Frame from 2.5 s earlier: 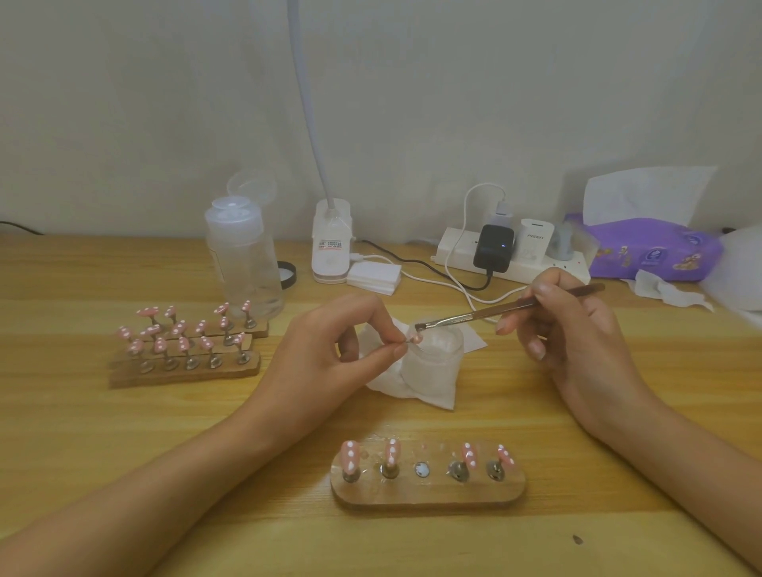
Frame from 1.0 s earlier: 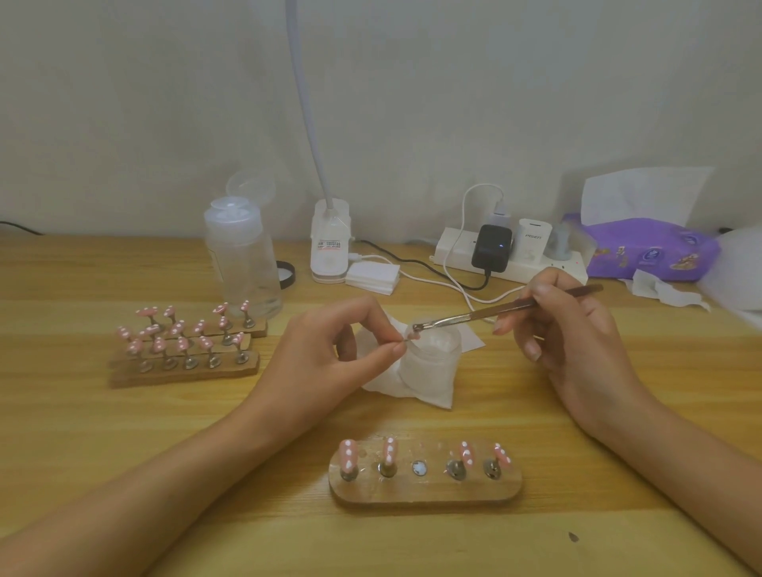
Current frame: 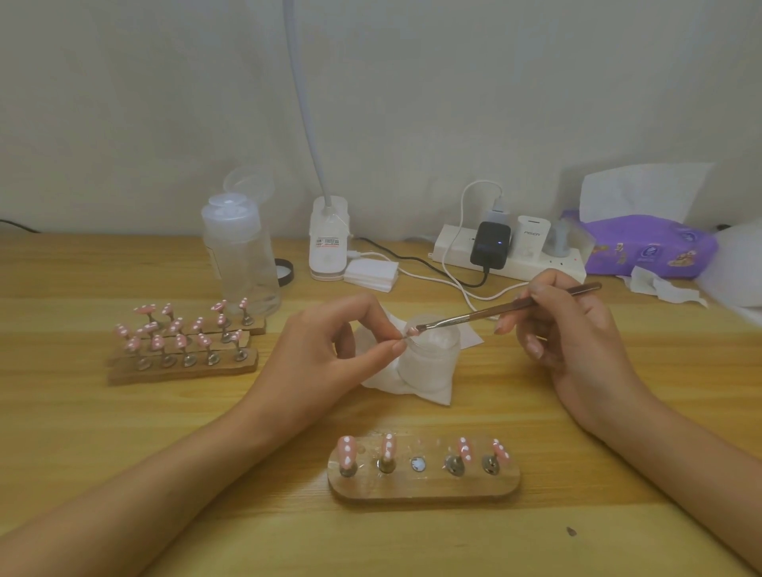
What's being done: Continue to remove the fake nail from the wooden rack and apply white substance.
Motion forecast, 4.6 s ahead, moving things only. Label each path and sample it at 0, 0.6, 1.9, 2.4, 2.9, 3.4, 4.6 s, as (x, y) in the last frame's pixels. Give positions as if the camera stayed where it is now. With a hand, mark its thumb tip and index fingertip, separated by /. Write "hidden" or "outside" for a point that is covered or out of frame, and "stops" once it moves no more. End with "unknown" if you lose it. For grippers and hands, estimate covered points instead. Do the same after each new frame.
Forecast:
left hand: (402, 343)/(394, 345) (401, 344)/(394, 346) (402, 345)/(393, 345) (399, 343)/(392, 343) (398, 344)/(389, 345) (400, 343)/(390, 344) (395, 335)/(396, 329)

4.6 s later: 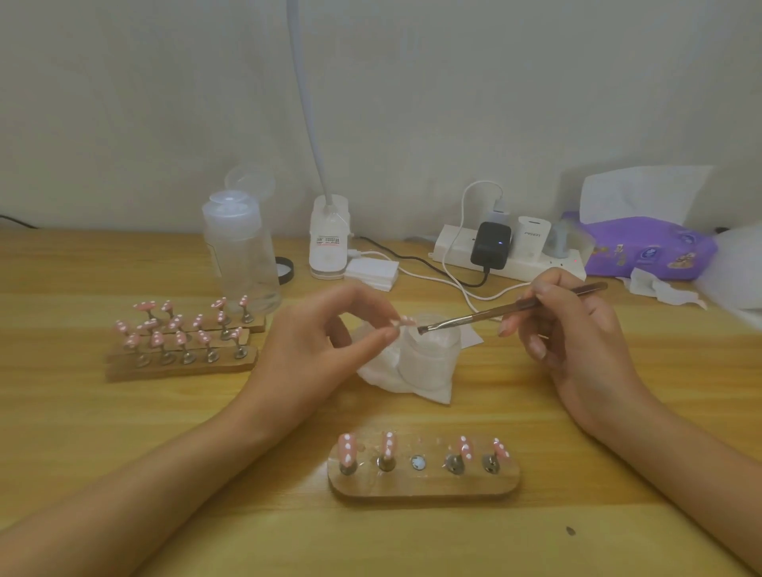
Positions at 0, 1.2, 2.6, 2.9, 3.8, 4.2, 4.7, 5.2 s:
brown-handled nail brush: (512, 308) (511, 305) (531, 301) (510, 298) (516, 304) (515, 305) (510, 299) (505, 304)
pink fake nail on metal stand: (404, 322) (407, 439) stops
pink fake nail on metal stand: (460, 456) (460, 456) (461, 418) (399, 267) (398, 320) (406, 326) stops
oval wooden nail rack: (424, 468) (425, 465) (407, 449) stops
left hand: (395, 332)/(397, 327) (451, 525)/(435, 432) (474, 418)/(464, 426) (413, 279)/(405, 282) (401, 329)/(392, 325) (402, 329)/(402, 324) (404, 335)/(399, 336) (404, 334)/(398, 335)
right hand: (532, 283)/(534, 304) (533, 279)/(533, 301) (545, 275)/(545, 299) (512, 276)/(517, 298) (536, 277)/(542, 300) (535, 277)/(535, 300) (536, 273)/(539, 296) (523, 270)/(534, 300)

